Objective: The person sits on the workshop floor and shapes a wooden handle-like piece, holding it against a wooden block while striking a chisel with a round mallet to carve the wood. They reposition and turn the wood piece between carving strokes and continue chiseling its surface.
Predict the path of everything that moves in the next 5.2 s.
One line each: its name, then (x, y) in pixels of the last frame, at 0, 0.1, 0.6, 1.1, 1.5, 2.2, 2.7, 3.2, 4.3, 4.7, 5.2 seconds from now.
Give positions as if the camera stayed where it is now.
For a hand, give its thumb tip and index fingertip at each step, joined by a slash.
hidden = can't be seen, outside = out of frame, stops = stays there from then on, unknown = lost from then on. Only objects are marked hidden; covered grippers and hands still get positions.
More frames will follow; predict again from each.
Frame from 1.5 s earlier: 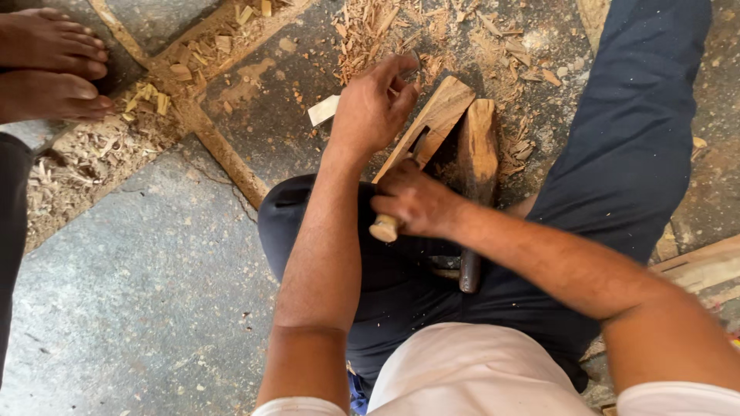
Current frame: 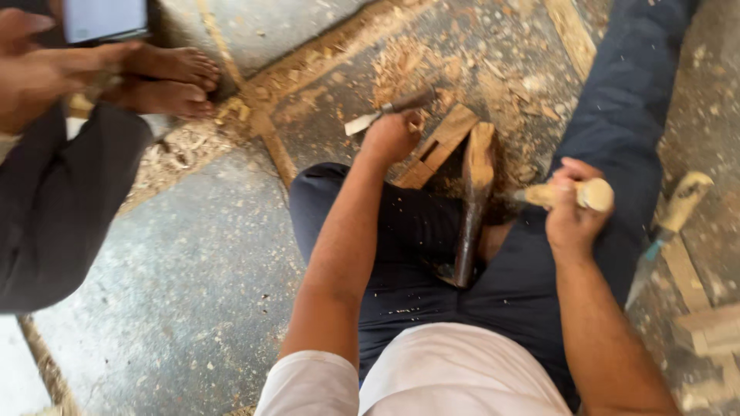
chisel with light wooden handle: (557, 195) (576, 196) (575, 147) (593, 158) (589, 153) (577, 170) (573, 176) (519, 167) (423, 129) (400, 116) (416, 114)
left hand: (419, 131)/(419, 121) (414, 127)/(415, 113) (282, 267)/(270, 249) (340, 262)/(317, 247) (337, 267)/(318, 245) (332, 271)/(316, 255) (325, 261)/(303, 235) (513, 198)/(523, 161) (426, 86)/(424, 90) (417, 88)/(409, 86) (440, 97)/(431, 95)
right hand: (565, 181)/(569, 168) (617, 191)/(608, 175) (581, 129)/(575, 139) (566, 145)/(567, 146) (542, 159)/(546, 159) (548, 163)/(524, 168) (520, 183)/(511, 181) (472, 195)/(483, 186) (448, 208)/(444, 204) (454, 196)/(452, 189) (452, 196)/(451, 188)

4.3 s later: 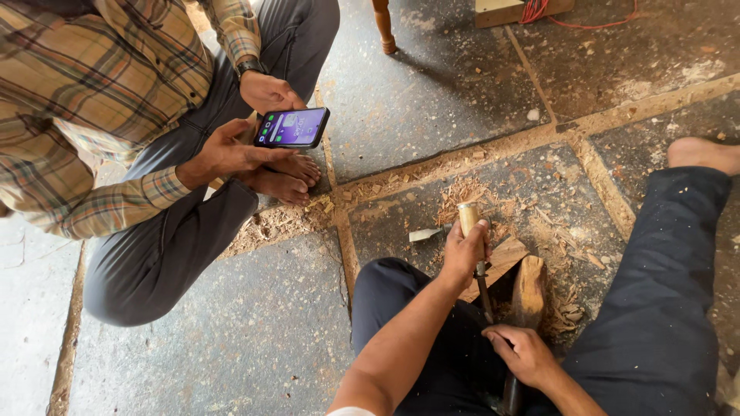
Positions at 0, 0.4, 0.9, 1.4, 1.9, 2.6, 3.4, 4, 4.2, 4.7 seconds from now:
chisel with light wooden handle: (476, 254) (458, 239) (472, 241) (480, 236) (485, 237) (488, 234) (467, 232) (473, 234) (470, 234) (467, 241)
left hand: (484, 221)/(481, 224) (476, 221)/(469, 218) (495, 232)/(486, 228) (500, 236)/(491, 227) (506, 240)/(494, 233) (506, 239)/(496, 231) (491, 226)/(482, 224) (499, 234)/(488, 231) (496, 233)/(487, 232) (491, 237)/(487, 230)
right hand: (491, 335)/(486, 330) (498, 324)/(497, 316) (496, 323)/(495, 315) (496, 323)/(494, 314) (496, 322)/(496, 313) (652, 352)/(596, 311) (655, 411)/(595, 397) (505, 348)/(504, 331) (502, 348)/(502, 337) outside

